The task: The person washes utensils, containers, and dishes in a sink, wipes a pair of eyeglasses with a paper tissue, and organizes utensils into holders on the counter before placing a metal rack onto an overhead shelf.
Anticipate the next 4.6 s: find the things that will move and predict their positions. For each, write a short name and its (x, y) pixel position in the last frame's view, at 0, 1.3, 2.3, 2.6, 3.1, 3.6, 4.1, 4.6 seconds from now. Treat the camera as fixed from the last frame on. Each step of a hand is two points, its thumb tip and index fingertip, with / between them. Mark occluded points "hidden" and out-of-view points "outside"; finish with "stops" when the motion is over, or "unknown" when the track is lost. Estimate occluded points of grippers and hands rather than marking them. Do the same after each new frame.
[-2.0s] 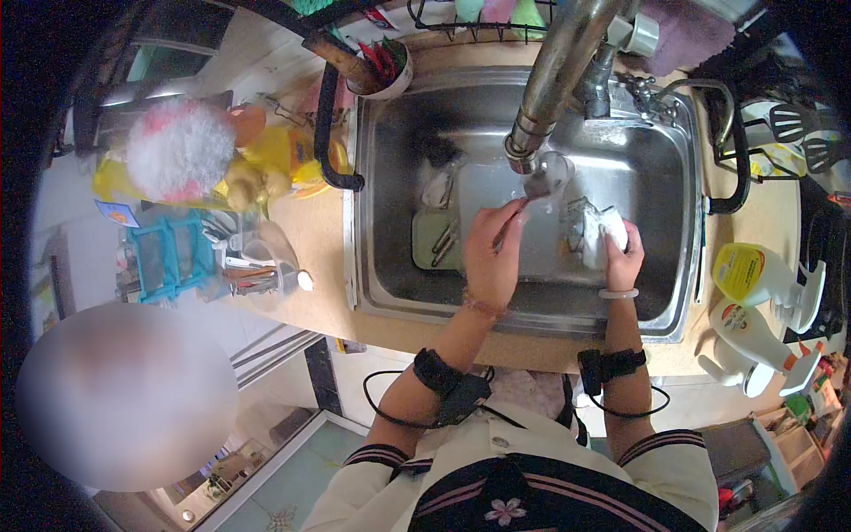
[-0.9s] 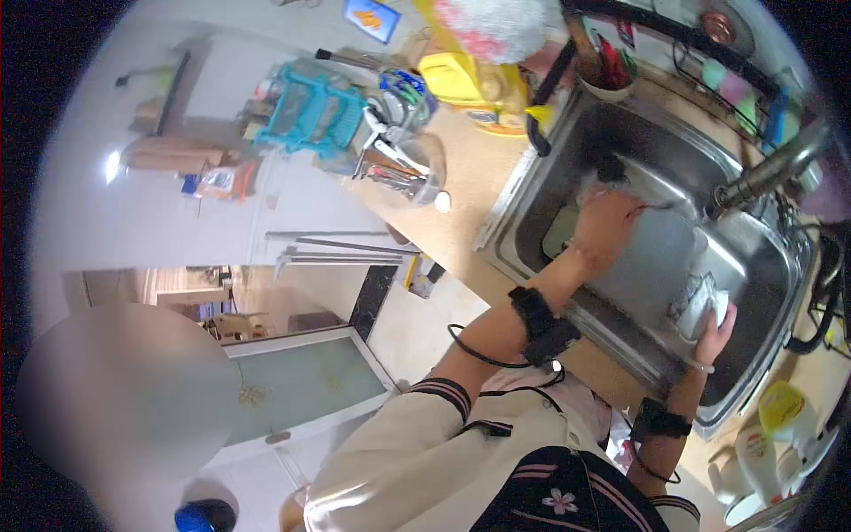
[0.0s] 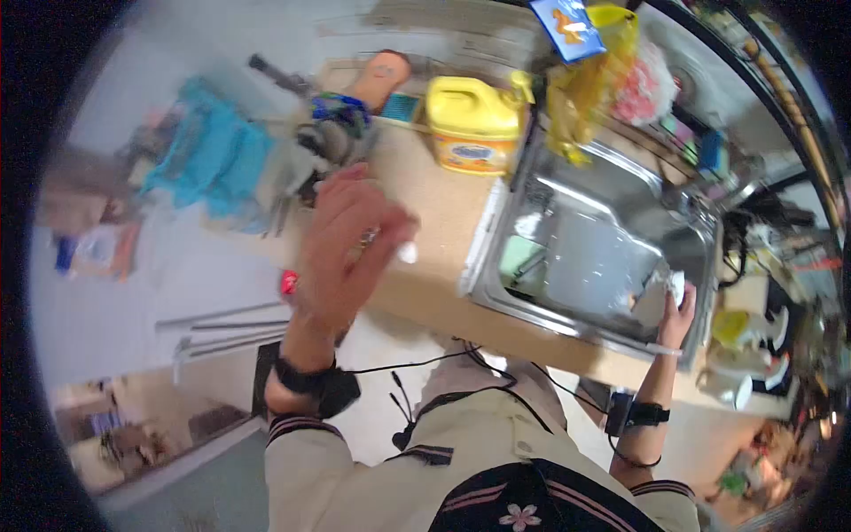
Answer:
white and silver dishcloth: (665, 293) (704, 303) (679, 355) (674, 366) (674, 365) (696, 364) stops
clear plastic container: (588, 263) (588, 263) (588, 263) (588, 263) (588, 263) (580, 263) (591, 266) (609, 229)
left hand: (403, 228)/(400, 217) (701, 249)/(702, 234) (590, 256)/(584, 255) (564, 263)/(562, 256) (601, 261)/(594, 251) (553, 258)/(542, 247) (565, 255)/(561, 248) (597, 221)/(613, 195)
right hand: (668, 292)/(675, 284) (711, 299)/(719, 289) (690, 349)/(697, 343) (685, 361)/(692, 355) (688, 360)/(693, 356) (707, 362)/(715, 365) (671, 323)/(674, 315) (642, 317)/(648, 306)

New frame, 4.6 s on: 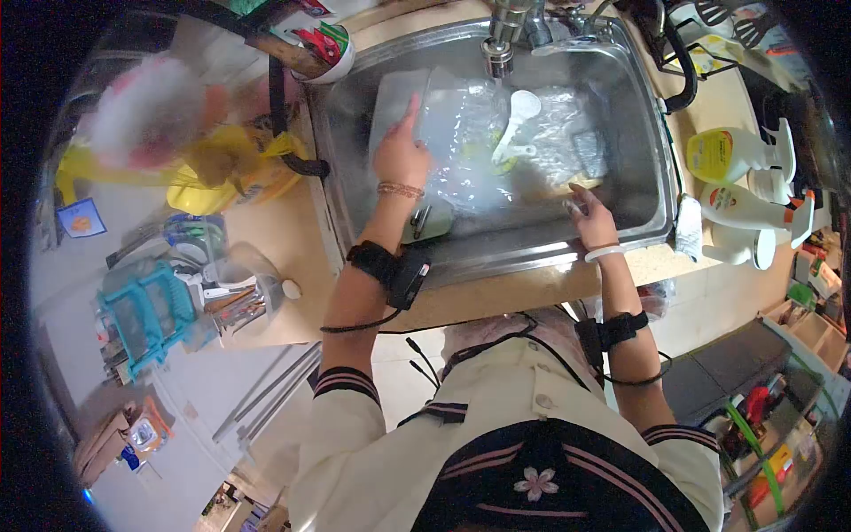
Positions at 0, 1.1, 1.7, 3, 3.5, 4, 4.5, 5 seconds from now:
white and silver dishcloth: (689, 227) (689, 227) (689, 227) (689, 227) (689, 227) (689, 227) (689, 217) (586, 135)
clear plastic container: (432, 144) (361, 138) (366, 132) (418, 179) (494, 177) (467, 169) stops
small metal ladle: hidden (420, 140) (420, 140) (503, 130) (577, 105) (507, 140) (506, 149) (493, 140)
left hand: (417, 142)/(415, 98) (357, 183)/(369, 147) (360, 179)/(369, 138) (386, 198)/(365, 170) (450, 159)/(438, 136) (511, 157)/(513, 162) (513, 134)/(521, 132) (505, 123)/(512, 122)
right hand: (569, 205)/(573, 185) (465, 71)/(461, 82) (479, 87)/(471, 97) (502, 115)/(510, 110) (576, 107)/(573, 90) (520, 142)/(525, 128) (698, 225)/(705, 219) (585, 136)/(588, 115)

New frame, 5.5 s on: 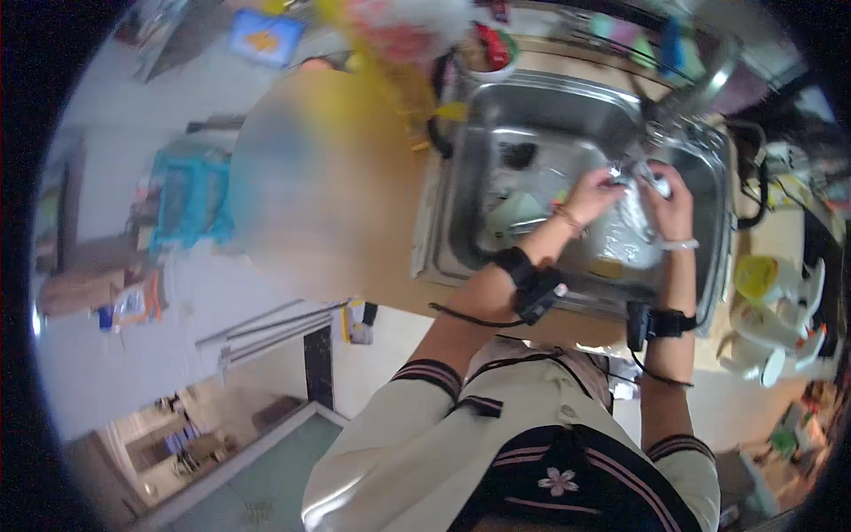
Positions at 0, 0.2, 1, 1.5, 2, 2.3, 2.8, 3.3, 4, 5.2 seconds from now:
white and silver dishcloth: (648, 193) (640, 187) (613, 179) (619, 180) (608, 175) (608, 176) (607, 174) (611, 184) (595, 180) (606, 178)
small metal ladle: (610, 184) (600, 175) (605, 169) (610, 184) (605, 190) (600, 202) (599, 200) (600, 206) (601, 176) (583, 212)
left hand: (627, 189)/(625, 184) (618, 176)/(616, 181) (605, 189)/(611, 188) (603, 189)/(609, 192) (601, 197)/(603, 209) (601, 198)/(604, 212) (592, 203)/(594, 209) (590, 213)/(592, 227) (586, 200)/(586, 202) (569, 234)/(569, 245)
right hand: (646, 180)/(651, 166) (649, 179)/(651, 170) (609, 164)/(617, 162) (622, 167)/(639, 169) (620, 170)/(615, 170) (627, 165)/(624, 165) (620, 169)/(619, 162) (617, 171)/(617, 167) (593, 175)/(590, 172) (610, 169)/(610, 163)

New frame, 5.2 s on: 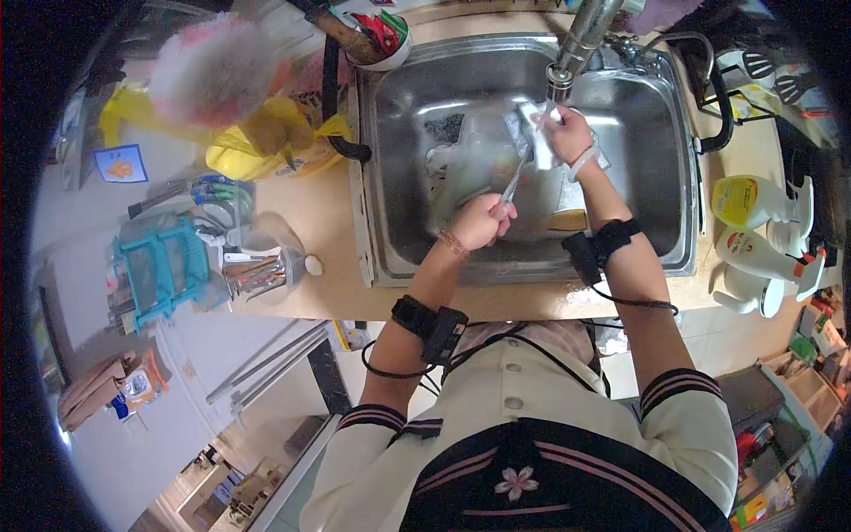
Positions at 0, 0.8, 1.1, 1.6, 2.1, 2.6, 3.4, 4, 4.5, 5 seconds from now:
white and silver dishcloth: (536, 133) (531, 171) (548, 177) (556, 186) (715, 229) stops
small metal ladle: (515, 180) (510, 116) (533, 129) (543, 126) (550, 120) (552, 124) (539, 127) (540, 134) stops
left hand: (506, 207)/(510, 218) (517, 111)/(529, 116) (544, 124)/(553, 128) (546, 112)/(549, 117) (551, 100)/(553, 103) (552, 110)/(554, 109) (536, 113)/(537, 111) (536, 122)/(539, 121) (534, 122)/(541, 121) (531, 119)/(538, 113)
right hand: (538, 122)/(538, 116) (525, 146)/(527, 161) (542, 156)/(542, 168) (560, 165)/(554, 176) (720, 222)/(736, 215) (711, 182)/(715, 173) (777, 259)/(765, 225) (781, 471)/(795, 450) unknown

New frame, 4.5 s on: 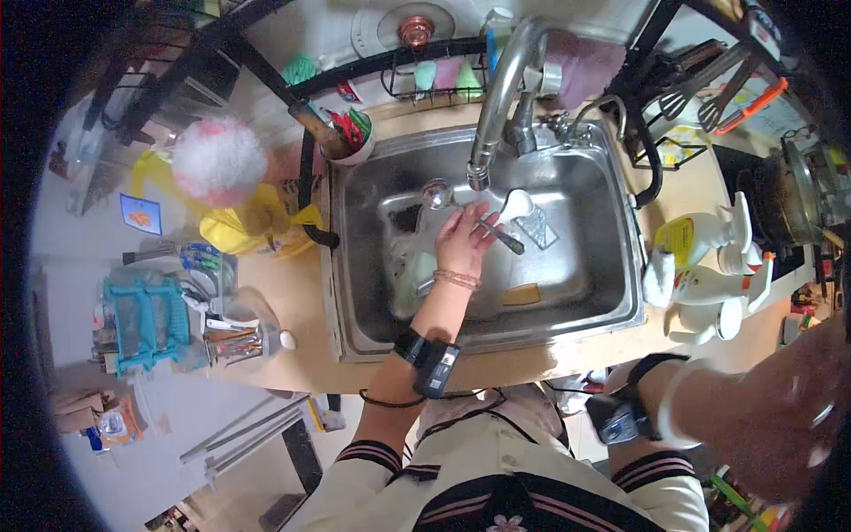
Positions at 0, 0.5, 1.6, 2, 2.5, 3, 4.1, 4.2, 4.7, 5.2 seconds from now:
small metal ladle: (476, 221) (467, 218) (477, 227) (483, 211) (450, 231) (388, 296) (218, 346) hidden hidden hidden
bunch of utensils: (234, 347) (234, 347) (234, 347) (234, 347) (234, 347) (234, 347) (226, 343) (227, 344) (226, 340) (214, 320)
left hand: (469, 208)/(476, 207) (460, 207)/(468, 200) (478, 221)/(481, 209) (485, 208)/(485, 194) (449, 247)/(442, 222) (381, 306)/(380, 300) (216, 350)/(216, 342) (211, 352)/(211, 341) (203, 354)/(202, 339) (200, 358)/(198, 343)

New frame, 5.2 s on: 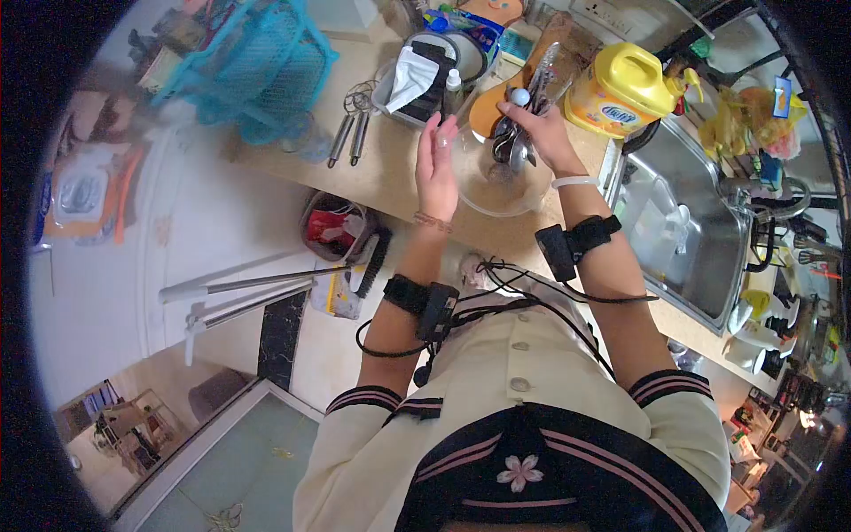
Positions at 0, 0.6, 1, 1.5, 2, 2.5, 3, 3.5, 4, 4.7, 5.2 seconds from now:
clear plastic container: (652, 219) (652, 219) (652, 219) (652, 219) (652, 219) (670, 233) (722, 211) (688, 215) (667, 214) (708, 218) (708, 218)
bunch of utensils: (519, 113) (510, 132) (492, 152) (501, 150) stops
wooden spatula: (662, 277) (662, 277) (662, 277) (662, 277) (662, 277) (662, 277) (662, 277) (652, 269) (675, 269) (741, 207) (719, 225)
left hand: (443, 136)/(440, 116) (486, 152)/(456, 126) (498, 150)/(472, 112) (510, 148)/(494, 113) (654, 237)/(645, 204) (651, 220)/(647, 203) (691, 217)/(716, 218) (656, 212)/(666, 184) (631, 210)/(634, 185) (683, 232)/(682, 212) (698, 224)/(690, 218)
right hand: (503, 106)/(505, 100) (490, 136)/(491, 128) (479, 167)/(481, 149) (633, 196)/(631, 211) (699, 308)/(696, 303) (724, 317)/(720, 312) (705, 267)/(705, 264) (657, 278)/(654, 268) (677, 275)/(673, 266) (743, 219)/(746, 217) (721, 224)/(720, 214)

